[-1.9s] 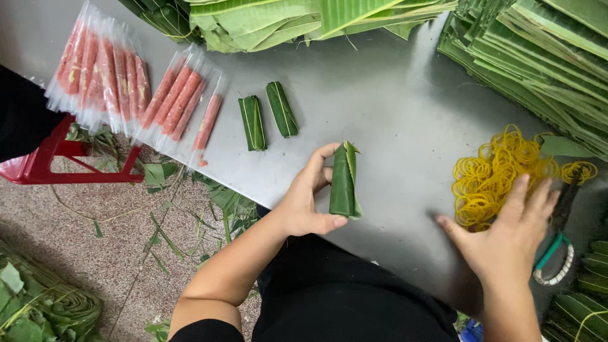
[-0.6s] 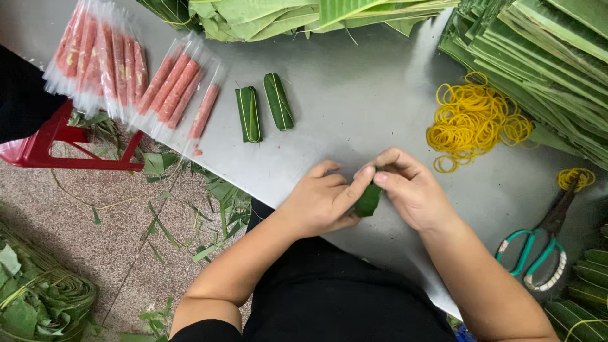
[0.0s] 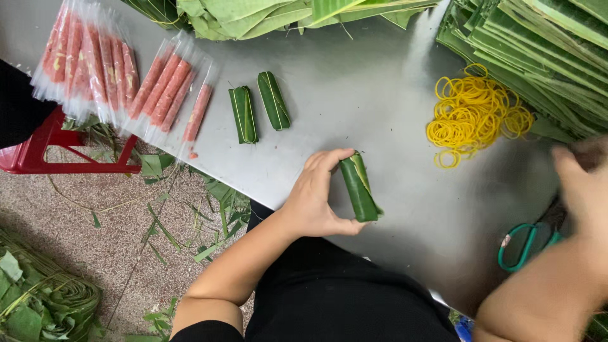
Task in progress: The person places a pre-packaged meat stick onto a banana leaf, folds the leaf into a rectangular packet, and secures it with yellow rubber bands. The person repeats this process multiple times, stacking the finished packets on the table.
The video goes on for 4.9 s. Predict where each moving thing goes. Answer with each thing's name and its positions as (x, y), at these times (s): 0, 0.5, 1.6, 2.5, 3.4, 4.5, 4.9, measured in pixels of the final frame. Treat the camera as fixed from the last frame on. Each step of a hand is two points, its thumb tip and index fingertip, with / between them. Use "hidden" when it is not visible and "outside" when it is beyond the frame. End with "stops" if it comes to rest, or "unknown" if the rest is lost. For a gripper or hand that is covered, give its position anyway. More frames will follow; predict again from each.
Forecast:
folded banana leaf packet: (359, 187) (362, 185) (433, 233) (402, 160) (357, 156) (322, 154) (287, 135)
teal-handled scissors: (543, 228) (502, 228) (502, 228) (512, 218) (536, 207) stops
small bunch of yellow rubber bands: (576, 168) (576, 168) (428, 176) (432, 198) hidden hidden hidden
single yellow rubber band: hidden hidden hidden hidden (433, 155) (337, 197) (317, 170)
left hand: (362, 221)/(350, 151) (362, 221)/(355, 150) (412, 268)/(442, 196) (393, 198)/(407, 128) (358, 196)/(351, 128) (335, 199)/(315, 124) (296, 164)/(311, 120)
right hand: (546, 163)/(571, 157) (543, 173)/(577, 174) (438, 178)/(437, 166) (493, 199)/(505, 184) (432, 144)/(431, 134) (350, 218)/(355, 214) (353, 225)/(354, 213)

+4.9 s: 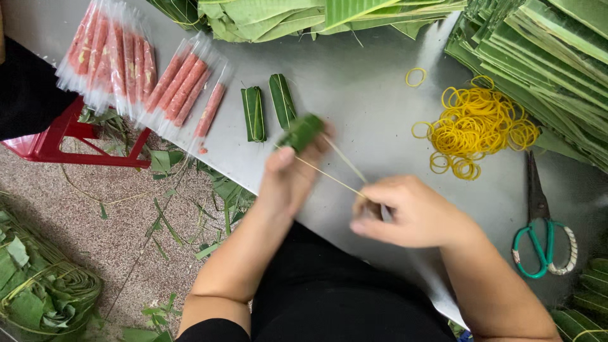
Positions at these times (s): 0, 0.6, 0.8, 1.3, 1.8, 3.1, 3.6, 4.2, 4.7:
folded banana leaf packet: (301, 135) (354, 177) (357, 179) (321, 188) (263, 119) stops
single yellow rubber band: (328, 171) (379, 195) (373, 201) hidden hidden hidden hidden hidden hidden
yellow-edged banana leaf piece: hidden hidden hidden hidden (425, 8) (307, 150) (275, 133) (253, 127) (321, 158)
rectangular banana leaf piece: hidden hidden hidden hidden hidden (373, 98) (344, 158) (323, 98) (376, 158)
left hand: (310, 163)/(324, 123) (370, 214)/(336, 134) (373, 213)/(350, 135) (318, 222)/(320, 148) (300, 163)/(288, 119) (302, 161)/(306, 141) (281, 145)/(285, 133) (249, 124)/(241, 104) (313, 145)/(316, 135)
right hand: (360, 226)/(361, 215) (371, 208)/(351, 183) (369, 209)/(355, 169) (359, 161)/(356, 158) (375, 80)/(395, 39) (370, 193)/(374, 180) (385, 212)/(415, 223) (357, 210)/(343, 192) (557, 167)/(537, 188)

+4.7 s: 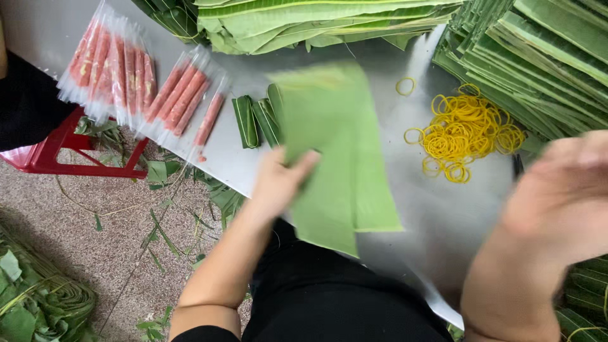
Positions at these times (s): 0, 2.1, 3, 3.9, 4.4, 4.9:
yellow-edged banana leaf piece: (318, 161) (323, 170) (235, 104) (260, 131) (237, 115) (230, 117)
rectangular banana leaf piece: (373, 161) (348, 161) stops
large banana leaf sheet: hidden hidden (357, 46) outside outside outside
stack of banana leaves: (321, 23) (321, 23) hidden (332, 20) (326, 19) (334, 29)
left hand: (310, 148)/(313, 139) (290, 177)/(331, 146) (237, 111)/(250, 101) (272, 137)/(286, 135) (258, 126)/(273, 120) (246, 126)/(259, 121)

